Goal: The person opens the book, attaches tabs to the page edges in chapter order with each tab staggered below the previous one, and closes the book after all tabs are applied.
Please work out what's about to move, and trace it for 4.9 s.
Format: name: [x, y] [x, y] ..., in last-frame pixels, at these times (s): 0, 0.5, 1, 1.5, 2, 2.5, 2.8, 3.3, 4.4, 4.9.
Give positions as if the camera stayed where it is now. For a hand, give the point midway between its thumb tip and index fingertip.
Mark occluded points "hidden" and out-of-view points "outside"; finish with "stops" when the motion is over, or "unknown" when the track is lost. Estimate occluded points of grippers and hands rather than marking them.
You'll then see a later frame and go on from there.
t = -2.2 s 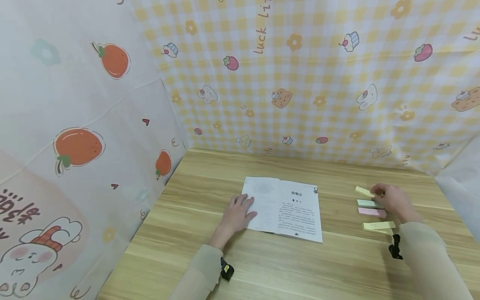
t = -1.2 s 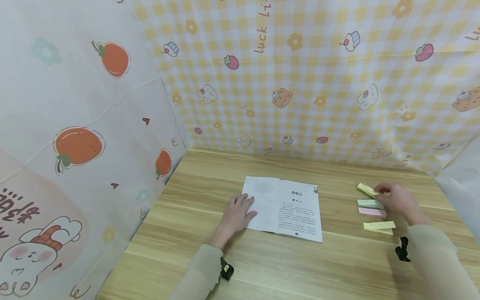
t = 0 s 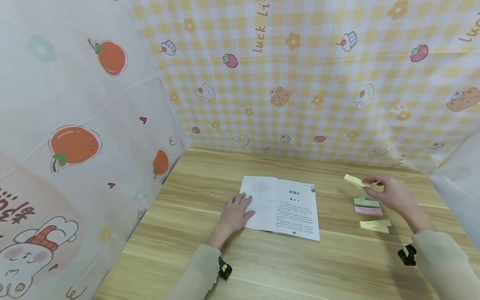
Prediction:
narrow yellow sticky tab pad: [355, 181] [350, 181] [343, 179] [332, 182] [326, 186] [318, 192] [313, 196] [304, 202] stops
left hand: [250, 205] [250, 205] [250, 204] [250, 203] [257, 198] [274, 196] [285, 198] [294, 202] [293, 208] [292, 208]
right hand: [363, 187] [360, 187] [354, 187] [345, 189] [339, 193] [329, 198] [324, 202] [315, 208] stops

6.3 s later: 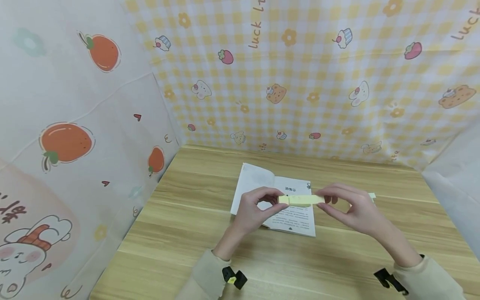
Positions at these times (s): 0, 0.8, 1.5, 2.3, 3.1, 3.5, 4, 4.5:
narrow yellow sticky tab pad: [293, 200] [276, 187] [251, 172] [231, 167] [221, 171] [219, 175] [215, 178] [214, 178]
left hand: [283, 204] [263, 190] [240, 175] [220, 167] [211, 171] [209, 175] [205, 179] [204, 180]

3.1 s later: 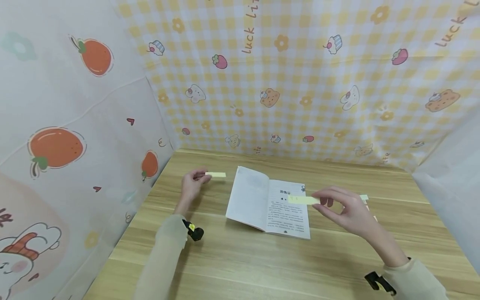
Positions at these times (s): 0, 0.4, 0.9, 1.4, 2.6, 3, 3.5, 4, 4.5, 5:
narrow yellow sticky tab pad: [215, 174] [213, 179] [210, 182] [209, 182] hidden [209, 182] stops
single yellow sticky tab: [304, 200] [305, 200] [305, 200] [306, 200] [312, 191] [314, 186] [315, 182] [316, 181] [315, 183] [314, 186]
left hand: [205, 174] [203, 178] [200, 183] [199, 184] [227, 170] [244, 171] [263, 176] [275, 181] [279, 185] [283, 188]

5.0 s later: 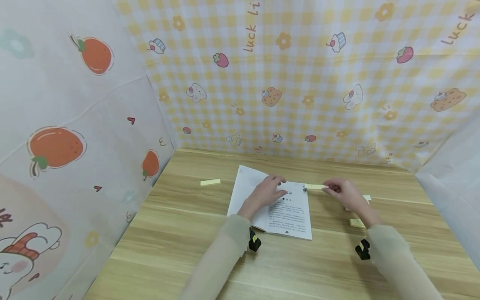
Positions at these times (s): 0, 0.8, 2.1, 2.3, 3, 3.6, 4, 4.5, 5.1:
left hand: [284, 188] [291, 193] [303, 195] [303, 195] [301, 196] [300, 197] [299, 197] [296, 195] [288, 192]

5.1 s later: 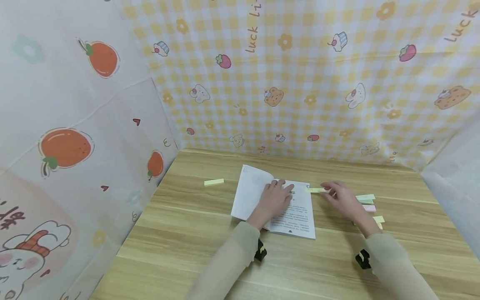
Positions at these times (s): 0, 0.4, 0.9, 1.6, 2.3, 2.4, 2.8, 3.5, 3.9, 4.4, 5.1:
single yellow sticky tab: [317, 190] [317, 190] [317, 190] [317, 190] [317, 190] [317, 190] [317, 190] [312, 175] [317, 177] [318, 180] [319, 182]
left hand: [291, 191] [285, 192] [275, 198] [259, 202] [252, 207] stops
right hand: [321, 191] [316, 195] [310, 207] [304, 223] [303, 226] [304, 225] [304, 215] [297, 220] [299, 226] [304, 221] [302, 219]

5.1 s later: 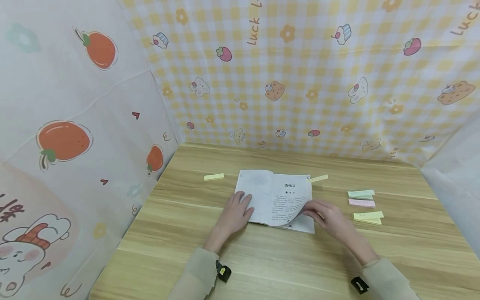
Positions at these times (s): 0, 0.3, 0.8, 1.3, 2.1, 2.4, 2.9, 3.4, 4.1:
single yellow sticky tab: [319, 178] [315, 170] [307, 170] [307, 169] [299, 157] [287, 153] [260, 155] [245, 160] [239, 165]
left hand: [250, 203] [252, 202] [267, 206] [280, 205] [272, 200] [266, 196] [259, 197] [254, 194] [247, 195]
right hand: [302, 214] [296, 209] [291, 205] [287, 202] [286, 199] [280, 202] [273, 203] [267, 204] [265, 205]

